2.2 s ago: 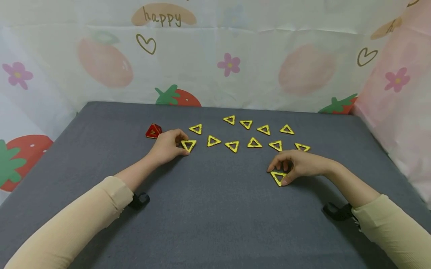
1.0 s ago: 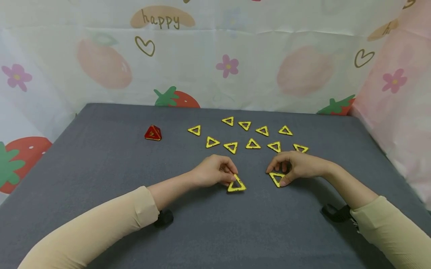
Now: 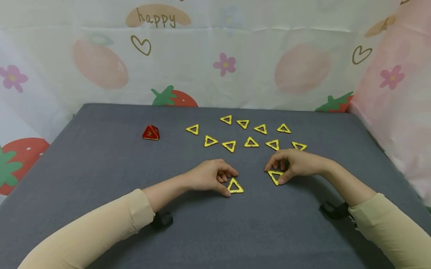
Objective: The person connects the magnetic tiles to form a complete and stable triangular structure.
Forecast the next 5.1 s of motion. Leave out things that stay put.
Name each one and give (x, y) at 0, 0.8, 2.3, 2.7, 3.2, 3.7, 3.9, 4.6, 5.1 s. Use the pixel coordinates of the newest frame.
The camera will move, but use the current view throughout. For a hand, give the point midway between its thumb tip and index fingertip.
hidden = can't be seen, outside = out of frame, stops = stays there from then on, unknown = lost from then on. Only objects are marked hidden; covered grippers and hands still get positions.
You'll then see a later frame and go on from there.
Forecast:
yellow and red triangular magnetic tile: (275, 177) (276, 176) (247, 177) (245, 179) (243, 180) stops
left hand: (230, 181) (229, 182) (229, 183) (229, 182) (228, 182) (228, 182) (228, 182) (227, 181) (225, 170)
right hand: (265, 174) (265, 174) (242, 171) (240, 173) (237, 175) (234, 181) stops

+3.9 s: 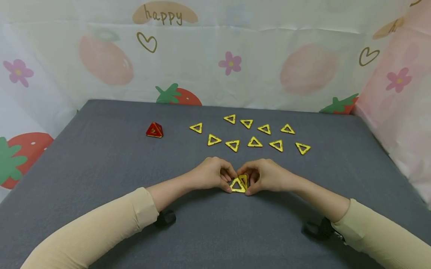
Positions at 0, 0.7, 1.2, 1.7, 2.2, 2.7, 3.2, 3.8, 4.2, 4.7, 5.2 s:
yellow and red triangular magnetic tile: (197, 128) (197, 128) (197, 128) (197, 128) (197, 128) (198, 128) (198, 128) (198, 130) (203, 130) (215, 135) (226, 156)
left hand: (231, 181) (230, 181) (228, 169) (210, 135) (201, 120) (200, 124) (200, 126) (198, 126) (202, 124) (211, 130) (222, 150)

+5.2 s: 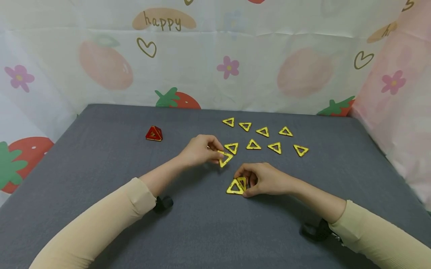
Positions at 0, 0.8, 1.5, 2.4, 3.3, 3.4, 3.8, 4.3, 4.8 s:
yellow and red triangular magnetic tile: (224, 158) (225, 181) (228, 182) (232, 183) stops
left hand: (221, 153) (222, 174) (226, 178) (231, 180) (229, 182) stops

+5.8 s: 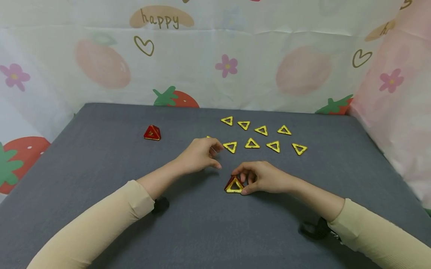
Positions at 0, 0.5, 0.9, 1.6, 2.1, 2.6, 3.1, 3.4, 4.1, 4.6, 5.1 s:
yellow and red triangular magnetic tile: (211, 142) (211, 142) (211, 142) (212, 142) (206, 140) (212, 143) (222, 151) (227, 159) (234, 186) stops
left hand: (220, 157) (206, 139) (207, 139) (208, 140) (204, 138) (211, 139) (219, 149) (223, 157) (233, 180) stops

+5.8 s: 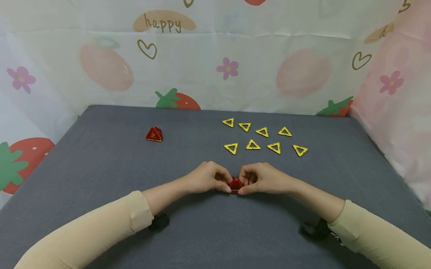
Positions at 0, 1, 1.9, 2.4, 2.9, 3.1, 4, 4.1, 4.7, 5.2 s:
yellow and red triangular magnetic tile: (235, 190) (236, 190) (236, 188) (229, 175) (212, 159) (204, 151) (183, 130) (181, 130) (175, 137) (175, 138)
yellow and red triangular magnetic tile: (238, 183) (238, 183) (238, 181) (232, 169) (214, 154) (207, 147) (186, 126) (184, 126) (179, 132) (179, 133)
yellow and red triangular magnetic tile: (232, 183) (232, 183) (233, 181) (226, 170) (208, 154) (201, 147) (180, 126) (178, 126) (172, 132) (172, 133)
yellow and red triangular magnetic tile: (235, 186) (236, 186) (236, 184) (228, 172) (211, 156) (204, 149) (183, 128) (181, 128) (175, 134) (175, 135)
left hand: (228, 185) (228, 185) (228, 183) (222, 170) (206, 156) (199, 148) (179, 127) (178, 127) (174, 129) (174, 130)
right hand: (237, 186) (236, 185) (236, 184) (229, 173) (213, 159) (206, 151) (187, 129) (186, 129) (181, 134) (181, 135)

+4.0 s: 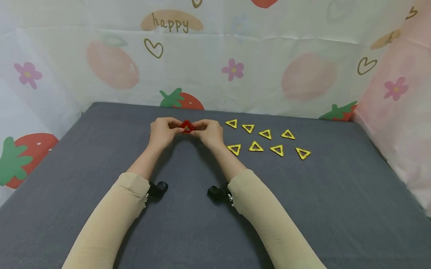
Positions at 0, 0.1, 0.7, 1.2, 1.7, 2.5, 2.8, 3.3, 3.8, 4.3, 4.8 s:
yellow and red triangular magnetic tile: (187, 130) (185, 130) (178, 136) (178, 137) (179, 137) hidden hidden (179, 137) stops
yellow and red triangular magnetic tile: (190, 126) (188, 126) (182, 132) stops
yellow and red triangular magnetic tile: (184, 126) (182, 126) (176, 131) (176, 132) (176, 132) hidden hidden (176, 133) stops
yellow and red triangular magnetic tile: (187, 128) (185, 128) (178, 133) (178, 134) (179, 135) hidden hidden (179, 135) stops
left hand: (183, 127) (181, 126) (177, 128) (178, 129) (178, 129) (188, 125) (203, 127) (227, 139) (231, 143) (234, 146) (236, 146)
right hand: (191, 129) (189, 129) (185, 133) (185, 134) (184, 135) (196, 130) (210, 127) (235, 130) (250, 138) (250, 142) (249, 144)

